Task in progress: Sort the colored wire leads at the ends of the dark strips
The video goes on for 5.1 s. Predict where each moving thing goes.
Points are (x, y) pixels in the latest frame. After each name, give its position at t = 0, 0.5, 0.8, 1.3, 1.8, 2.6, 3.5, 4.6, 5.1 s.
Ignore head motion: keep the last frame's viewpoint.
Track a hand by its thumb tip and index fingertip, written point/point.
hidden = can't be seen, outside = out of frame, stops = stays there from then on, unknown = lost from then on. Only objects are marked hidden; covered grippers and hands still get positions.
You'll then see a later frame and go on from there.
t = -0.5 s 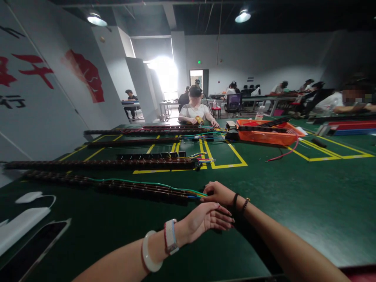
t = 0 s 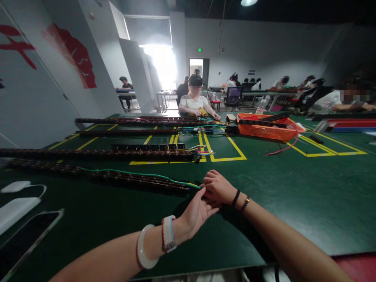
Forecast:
left hand: (208, 190)/(217, 192) (202, 186)/(206, 185) (202, 185)/(207, 185) (202, 186)/(206, 184) (202, 185)/(207, 185) (204, 186)/(208, 187) (205, 187)/(209, 189) (203, 185)/(209, 186) (203, 186)/(210, 193)
right hand: (201, 190)/(202, 191) (203, 192)/(197, 189) (205, 190)/(202, 188) (207, 197)/(204, 188) (207, 191)/(205, 188) (209, 193)/(212, 188) (208, 181)/(205, 175) (211, 196)/(210, 193) (209, 186)/(214, 187)

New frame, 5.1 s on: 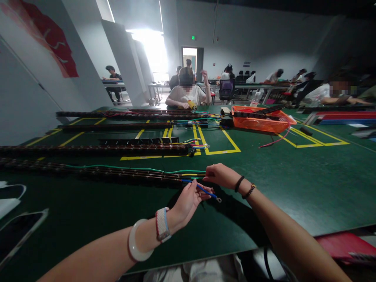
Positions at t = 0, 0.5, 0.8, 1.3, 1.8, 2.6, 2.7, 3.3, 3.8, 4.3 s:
left hand: (197, 179)/(205, 186) (197, 180)/(205, 187) (197, 180)/(204, 184) (198, 181)/(203, 183) (212, 189)/(211, 198) (214, 190)/(215, 201) (214, 190)/(215, 201) (199, 181)/(204, 182) (197, 180)/(200, 179) (199, 177)/(205, 180)
right hand: (204, 179)/(208, 180) (203, 179)/(209, 179) (203, 188)/(210, 188) (206, 190)/(206, 191) (208, 188)/(204, 193) (197, 187)/(197, 178) (197, 185)/(199, 182) (198, 182)/(203, 184) (201, 191)/(195, 182) (215, 198)/(217, 196)

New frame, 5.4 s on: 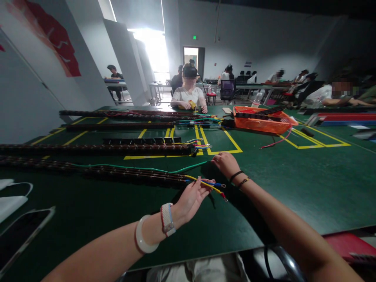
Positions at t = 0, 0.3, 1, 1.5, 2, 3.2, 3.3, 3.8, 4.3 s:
left hand: (201, 177)/(207, 179) (202, 176)/(207, 179) (203, 178)/(206, 178) (202, 178)/(209, 179) (203, 177)/(210, 180) (201, 178)/(209, 183) (201, 178)/(209, 183) (202, 179)/(208, 181) (204, 180)/(212, 185)
right hand: (213, 161)/(214, 162) (212, 165)/(213, 164) (212, 189)/(215, 187) (212, 175)/(213, 176) (208, 173)/(210, 174) (208, 177)/(214, 179) (208, 177)/(214, 178) (208, 183)/(210, 179) (212, 184)/(204, 181)

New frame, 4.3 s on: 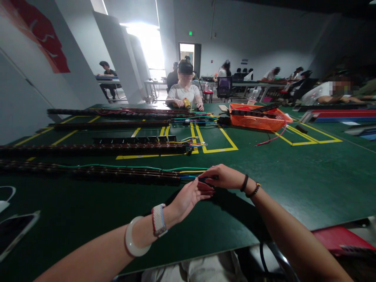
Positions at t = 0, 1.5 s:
left hand: (199, 179)/(207, 184) (210, 188)/(215, 206)
right hand: (207, 183)/(199, 180) (196, 184)/(198, 179)

